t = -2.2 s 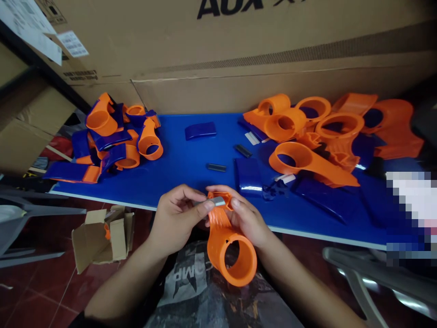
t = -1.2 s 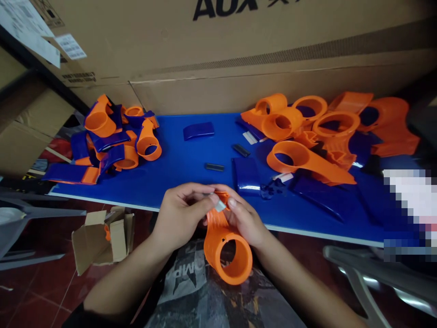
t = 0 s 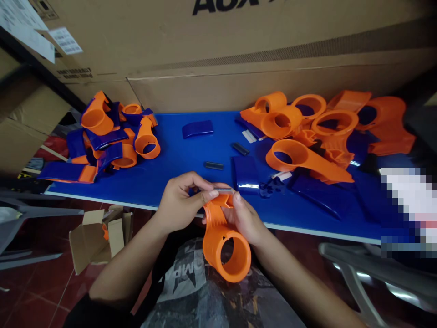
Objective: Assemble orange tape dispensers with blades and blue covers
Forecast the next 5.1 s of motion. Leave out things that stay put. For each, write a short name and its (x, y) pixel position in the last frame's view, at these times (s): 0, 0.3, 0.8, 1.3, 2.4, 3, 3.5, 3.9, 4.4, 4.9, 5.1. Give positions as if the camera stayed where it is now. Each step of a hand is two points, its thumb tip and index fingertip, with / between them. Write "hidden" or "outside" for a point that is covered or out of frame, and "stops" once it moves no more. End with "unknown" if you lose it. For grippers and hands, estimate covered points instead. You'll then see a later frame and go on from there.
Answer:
orange tape dispenser body: (224, 239) (225, 238) (227, 239) (227, 241) (227, 235) (227, 239) (228, 239) (227, 236) (224, 234) (224, 235) (224, 230)
black plastic clip: (214, 166) (214, 166) (214, 166) (214, 166) (203, 195) (222, 195) (224, 186) (229, 192) (223, 189) (217, 184) hidden
left hand: (219, 190)/(211, 191) (220, 188)/(216, 191) (214, 189)/(215, 194) (219, 190)/(217, 197) (208, 202)/(205, 190) (229, 203)/(215, 193) (228, 193)/(238, 185) (227, 193)/(239, 184) (224, 190)/(235, 175) (219, 189)/(226, 186) (251, 177)/(252, 173)
right hand: (233, 188)/(210, 186) (234, 184)/(211, 183) (228, 184)/(209, 181) (227, 181)/(205, 188) (231, 178)/(212, 180) (231, 179)/(211, 179) (232, 179)/(215, 192) (233, 176)/(217, 195) (225, 179)/(215, 178) (225, 181)/(215, 189) (228, 179)/(216, 189)

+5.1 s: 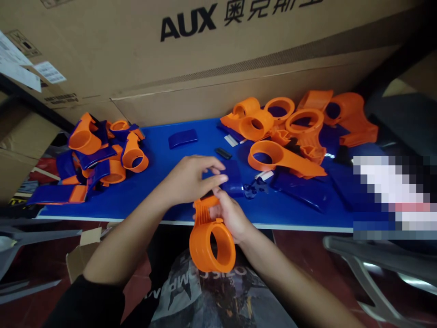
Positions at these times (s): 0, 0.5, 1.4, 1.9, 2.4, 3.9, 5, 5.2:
orange tape dispenser body: (210, 235) (209, 238) (197, 232) stops
small blue side cap: hidden hidden (189, 196) (194, 200) (202, 212) (206, 196) (207, 198) (208, 202)
left hand: (229, 181)/(231, 177) (254, 174)/(257, 175) (189, 207)/(184, 209) (195, 206)/(201, 201) (189, 214)/(197, 214) (210, 193)/(206, 188) (202, 191)/(199, 193) (203, 196)/(203, 193)
right hand: (210, 184)/(201, 195) (210, 186)/(204, 195) (204, 189)/(196, 183) stops

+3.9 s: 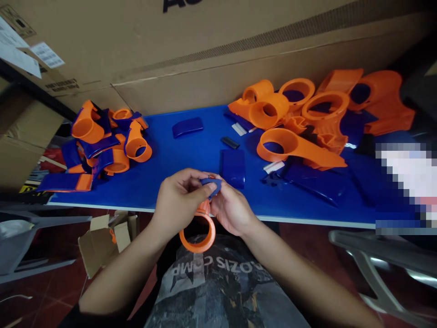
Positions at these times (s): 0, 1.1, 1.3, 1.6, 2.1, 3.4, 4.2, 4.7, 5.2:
small blue side cap: (212, 187) (212, 189) (213, 192) (201, 190) (204, 185) (202, 184) (206, 184) (201, 180) (209, 183)
left hand: (216, 184)/(211, 178) (207, 181)/(204, 183) (208, 186)/(209, 184) (200, 183)/(195, 183) (199, 175)/(197, 169) (201, 176)/(193, 185) (203, 179)/(195, 187) (203, 179)/(194, 178) (207, 178)/(202, 178)
right hand: (215, 174)/(204, 173) (213, 174)/(203, 173) (213, 173)/(202, 173) (213, 172)/(201, 172) (214, 173)/(201, 174) (208, 173)/(199, 173) (210, 174)/(201, 175) (205, 176)/(198, 174) (209, 174)/(202, 178)

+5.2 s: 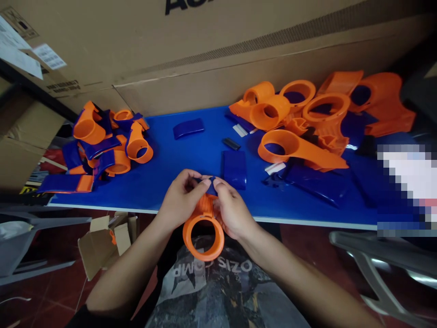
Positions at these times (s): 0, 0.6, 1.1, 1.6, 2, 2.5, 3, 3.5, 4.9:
orange tape dispenser body: (203, 226) (240, 253) (219, 234) (205, 216) (208, 220) (212, 209) (206, 210) (204, 207) (207, 191)
small blue side cap: (210, 185) (257, 211) (228, 193) (211, 175) hidden hidden hidden hidden hidden
curved blue plastic cover: (234, 169) (212, 182) (187, 196) (187, 195) (185, 207) (190, 213) (191, 218) (189, 220) (199, 199)
left hand: (209, 179)/(203, 179) (243, 177)/(232, 148) (197, 210)/(178, 175) (190, 215)/(183, 173) (181, 225)/(192, 186) (179, 231)/(193, 187) (182, 235)/(190, 194) (196, 230)/(186, 196) (210, 209)/(191, 182)
right hand: (211, 175)/(204, 180) (256, 199)/(250, 191) (232, 180)/(231, 183) (217, 174)/(215, 172) (218, 188)/(217, 179) unknown

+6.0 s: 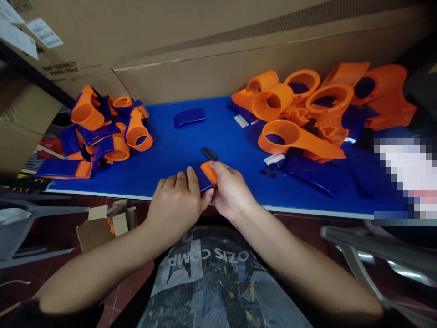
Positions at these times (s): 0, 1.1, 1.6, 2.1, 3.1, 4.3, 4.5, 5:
orange tape dispenser body: (208, 177) (207, 178) (208, 179) (206, 185) (128, 155) stops
curved blue plastic cover: (201, 182) (198, 181) (196, 182) (187, 192) (143, 161) (135, 163) stops
curved blue plastic cover: (311, 175) (311, 175) (311, 175) (311, 175) (311, 175) (328, 179) (263, 199) (239, 217)
left hand: (210, 191)/(191, 169) (196, 199)/(209, 186) (199, 194)/(204, 172) (187, 206)/(187, 173) (141, 174)/(137, 156) (202, 187)/(207, 168) (231, 194)/(229, 158) (238, 181)/(246, 180)
right hand: (208, 161)/(211, 164) (207, 162)/(210, 165) (209, 160)/(212, 161) (208, 166)/(209, 167) (212, 157)/(220, 139) (310, 180)/(333, 156) (273, 186)/(267, 174) (246, 185)/(228, 184)

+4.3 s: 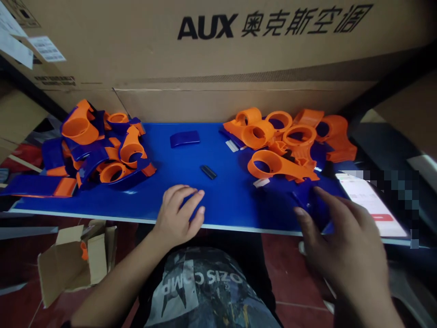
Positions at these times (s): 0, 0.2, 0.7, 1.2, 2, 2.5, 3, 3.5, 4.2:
curved blue plastic cover: (307, 205) (256, 223) (234, 241) (214, 195) (180, 177) stops
orange tape dispenser body: (280, 167) (280, 167) (280, 167) (280, 167) (280, 167) (289, 163) (244, 240) (287, 277) (244, 242)
small metal blade: (261, 182) (261, 182) (261, 182) (261, 182) (261, 182) (261, 182) (261, 182) (237, 186) (199, 191)
left hand: (199, 209)/(205, 191) (228, 219)/(227, 184) (233, 205)/(240, 204) (198, 175)/(199, 172) (164, 180)/(157, 168) (181, 188)/(161, 167) (242, 253)/(245, 234) (269, 176)/(260, 177) (196, 185)/(196, 184)
right hand: (293, 205)/(309, 185) (265, 212)/(257, 198) (240, 209)/(222, 206) (258, 197)/(263, 187) (261, 180)/(272, 164) (305, 166)/(299, 153) (268, 236)/(270, 189) (287, 243)/(278, 234) (251, 225)/(229, 199)

